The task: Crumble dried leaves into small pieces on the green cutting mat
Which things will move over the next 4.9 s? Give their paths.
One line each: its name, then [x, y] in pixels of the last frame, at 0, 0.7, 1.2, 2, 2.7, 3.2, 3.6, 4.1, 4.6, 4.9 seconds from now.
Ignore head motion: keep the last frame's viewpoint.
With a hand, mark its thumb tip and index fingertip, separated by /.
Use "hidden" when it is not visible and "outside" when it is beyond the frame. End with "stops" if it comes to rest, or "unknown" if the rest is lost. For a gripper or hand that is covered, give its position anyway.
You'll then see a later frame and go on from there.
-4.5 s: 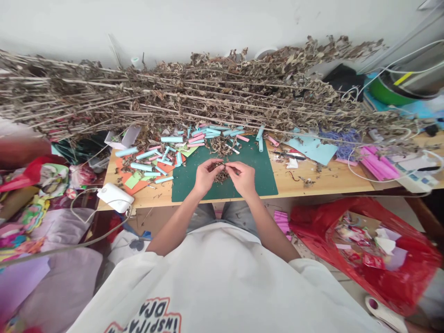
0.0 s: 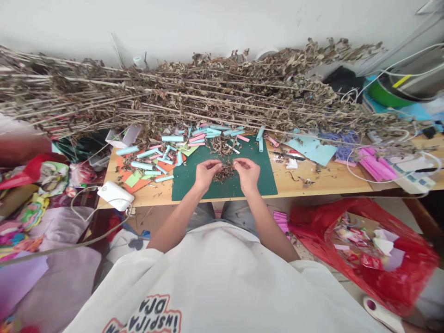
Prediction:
small clump of dried leaves: hidden hidden hidden hidden hidden hidden [212, 145] [208, 144] [204, 143] [213, 156]
left hand: [224, 165]/[222, 164] [226, 168]/[225, 163] [225, 166]/[223, 165] [225, 166]/[224, 163] [221, 167]/[223, 167] [220, 163]/[219, 167] [214, 151]/[213, 145] [208, 150]/[210, 143] [203, 146]/[204, 141] [212, 156]/[211, 152]
right hand: [233, 162]/[232, 161] [227, 167]/[224, 165] [231, 165]/[228, 164] [226, 165]/[222, 163] [225, 168]/[223, 168] [226, 167]/[223, 167] [233, 158]/[231, 157] [234, 141]/[236, 140] [234, 144]/[234, 152] [223, 154]/[223, 160]

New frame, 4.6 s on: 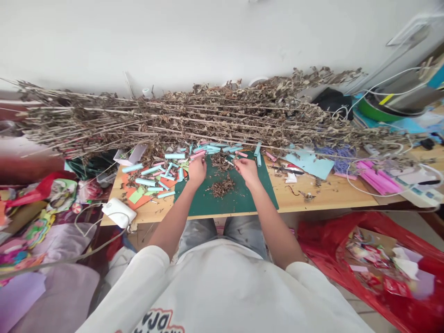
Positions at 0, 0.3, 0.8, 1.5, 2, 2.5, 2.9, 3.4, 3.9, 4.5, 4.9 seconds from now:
small clump of dried leaves: [205, 159] [213, 172] [222, 182] [223, 181] [221, 182] [221, 181] [221, 179] [222, 182] [220, 178] [222, 181] [224, 178]
left hand: [204, 162]/[205, 157] [212, 172]/[211, 168] [222, 184]/[220, 181] [223, 187]/[221, 182] [222, 186]/[220, 181] [218, 182]/[217, 180] [220, 182]/[219, 179] [222, 183]/[220, 181] [221, 181]/[219, 180] [222, 184]/[223, 182] [222, 180]/[222, 177]
right hand: [233, 160]/[233, 168] [222, 170]/[222, 176] [220, 184]/[219, 187] [224, 183]/[222, 179] [224, 185]/[220, 183] [228, 180]/[225, 178] [223, 183]/[220, 178] [227, 181]/[225, 181] [223, 183]/[219, 178] [224, 183]/[221, 183] [228, 181]/[224, 177]

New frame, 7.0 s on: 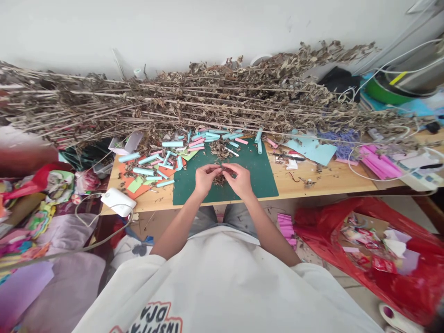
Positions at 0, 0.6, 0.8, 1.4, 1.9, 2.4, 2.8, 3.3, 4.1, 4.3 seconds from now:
left hand: [223, 169]/[220, 167] [219, 175]/[224, 175] [217, 174]/[222, 175] [223, 170]/[222, 167] [220, 172]/[223, 173] [218, 166]/[221, 165] [222, 168]/[222, 167] [219, 171]/[222, 172] [215, 153]/[218, 152] [214, 152]/[216, 150]
right hand: [226, 171]/[221, 166] [226, 175]/[222, 174] [228, 174]/[224, 172] [225, 170]/[221, 170] [227, 172]/[224, 171] [230, 170]/[224, 167] [225, 168]/[221, 167] [228, 170]/[224, 170] [234, 169]/[230, 169] [234, 165]/[230, 164]

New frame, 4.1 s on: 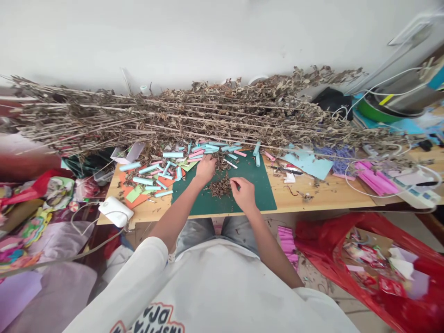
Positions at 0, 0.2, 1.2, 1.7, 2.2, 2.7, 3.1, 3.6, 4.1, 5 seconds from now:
small clump of dried leaves: [216, 158] [214, 160] [216, 165] [223, 180] [222, 185] [221, 181] [220, 179] [223, 178] [223, 180] [221, 182]
left hand: [215, 165]/[217, 164] [213, 164]/[216, 162] [215, 167]/[215, 166] [220, 185]/[221, 179] [220, 189]/[222, 186] [221, 184]/[220, 183] [219, 181]/[218, 180] [223, 179]/[222, 179] [221, 182]/[222, 181] [220, 184]/[223, 182]
right hand: [233, 182]/[229, 181] [233, 177]/[229, 176] [218, 170]/[217, 171] [224, 184]/[223, 178] [223, 188]/[222, 186] [226, 183]/[222, 183] [226, 184]/[220, 180] [225, 180]/[222, 179] [227, 182]/[223, 182] [224, 184]/[220, 184]

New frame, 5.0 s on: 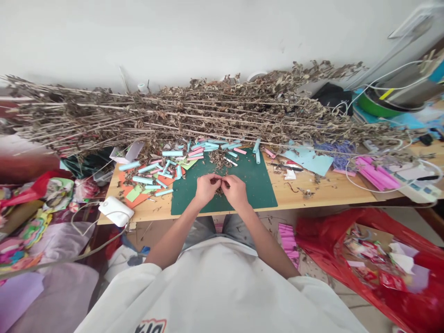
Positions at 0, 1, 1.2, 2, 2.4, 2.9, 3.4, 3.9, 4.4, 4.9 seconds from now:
left hand: [221, 181]/[223, 179] [222, 180]/[221, 178] [222, 178]/[221, 177] [221, 180]/[220, 180] [222, 180]/[222, 178] [219, 180]/[224, 180] [207, 168]/[210, 164] [215, 169]/[216, 167] [220, 166]/[223, 165] [218, 170]/[221, 170]
right hand: [225, 181]/[220, 181] [228, 180]/[224, 179] [225, 180]/[222, 176] [228, 179]/[224, 178] [224, 180]/[221, 180] [229, 180]/[224, 178] [229, 168]/[229, 164] [230, 166]/[227, 166] [229, 166]/[226, 166] [229, 171]/[228, 169]

